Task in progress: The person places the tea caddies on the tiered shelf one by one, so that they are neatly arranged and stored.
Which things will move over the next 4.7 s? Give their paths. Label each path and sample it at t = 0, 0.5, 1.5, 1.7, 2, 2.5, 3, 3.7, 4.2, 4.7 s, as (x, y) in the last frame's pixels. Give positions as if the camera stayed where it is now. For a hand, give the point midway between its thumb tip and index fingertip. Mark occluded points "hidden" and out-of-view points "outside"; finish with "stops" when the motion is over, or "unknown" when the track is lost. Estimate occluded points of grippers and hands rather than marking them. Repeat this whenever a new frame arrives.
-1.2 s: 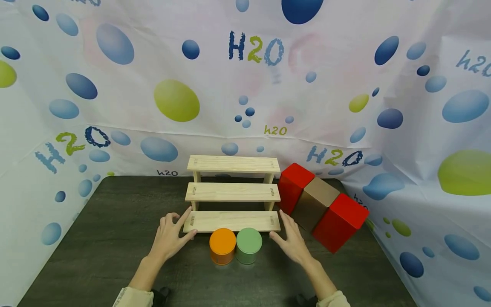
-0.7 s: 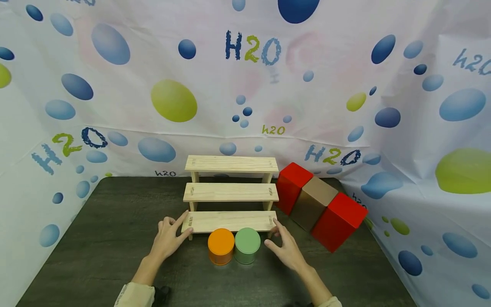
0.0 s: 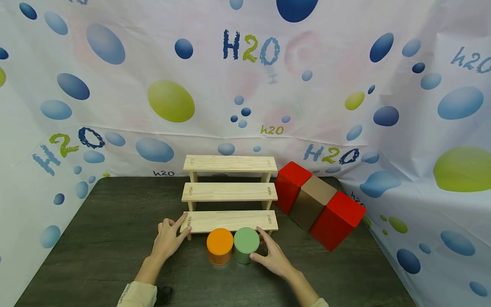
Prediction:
round green tea caddy: (246, 245) (246, 245) (249, 245) (251, 243) (252, 241) (254, 236) (256, 231) (256, 224) (255, 220) (254, 219)
right hand: (253, 241) (249, 242) (251, 241) (253, 241) (254, 237) (257, 233) (259, 227) (259, 220) (259, 217) (258, 215)

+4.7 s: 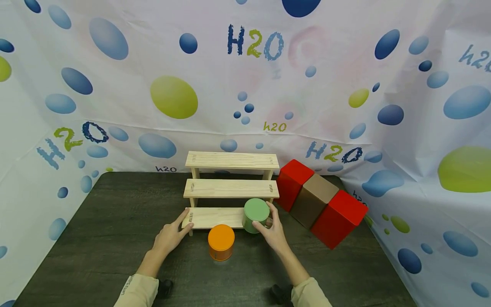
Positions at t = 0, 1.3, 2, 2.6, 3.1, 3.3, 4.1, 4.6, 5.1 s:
right hand: (260, 212) (258, 207) (258, 207) (259, 208) (262, 211) (263, 213) (260, 225) (250, 236) (238, 237)

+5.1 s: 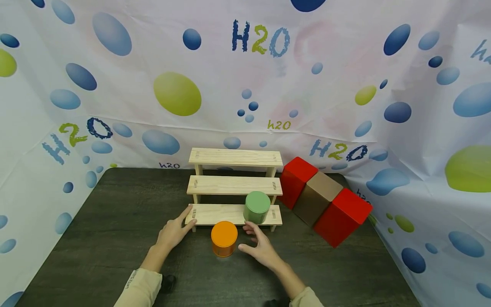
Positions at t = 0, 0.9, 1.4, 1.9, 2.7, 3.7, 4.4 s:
round orange tea caddy: (224, 239) (224, 239) (224, 239) (226, 245) (225, 234) (226, 209) (230, 194)
right hand: (241, 234) (225, 235) (225, 235) (227, 241) (228, 230) (228, 205) (233, 190)

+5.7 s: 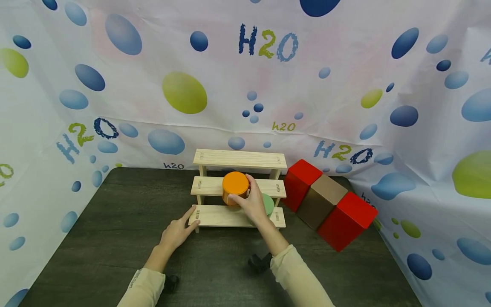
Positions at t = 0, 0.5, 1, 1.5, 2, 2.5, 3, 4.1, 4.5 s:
round orange tea caddy: (236, 188) (236, 187) (236, 185) (237, 182) (238, 181) stops
right hand: (237, 184) (237, 182) (238, 180) (238, 181) (240, 177) (239, 176) (239, 175) (249, 174) (262, 175)

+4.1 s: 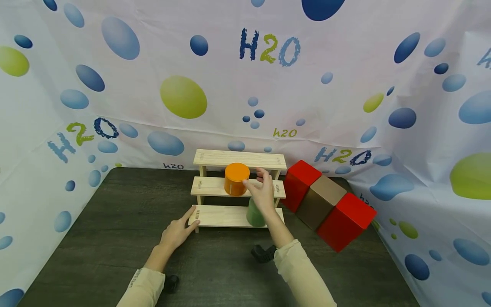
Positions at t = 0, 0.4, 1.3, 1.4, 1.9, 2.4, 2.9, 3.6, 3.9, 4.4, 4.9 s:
right hand: (249, 174) (262, 176) (283, 185) (286, 186) (300, 192) (317, 195) (336, 198) (361, 206) (365, 211) stops

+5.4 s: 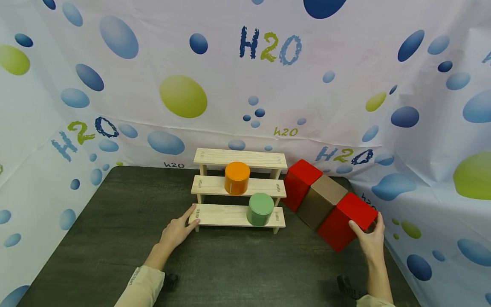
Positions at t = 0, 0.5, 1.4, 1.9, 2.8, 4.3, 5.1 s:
tall red rectangular tea caddy: (348, 222) (352, 225) (361, 208) (366, 201) (340, 178) (292, 153) (282, 149)
right hand: (366, 216) (371, 217) (386, 196) (391, 188) (366, 164) (311, 138) (299, 133)

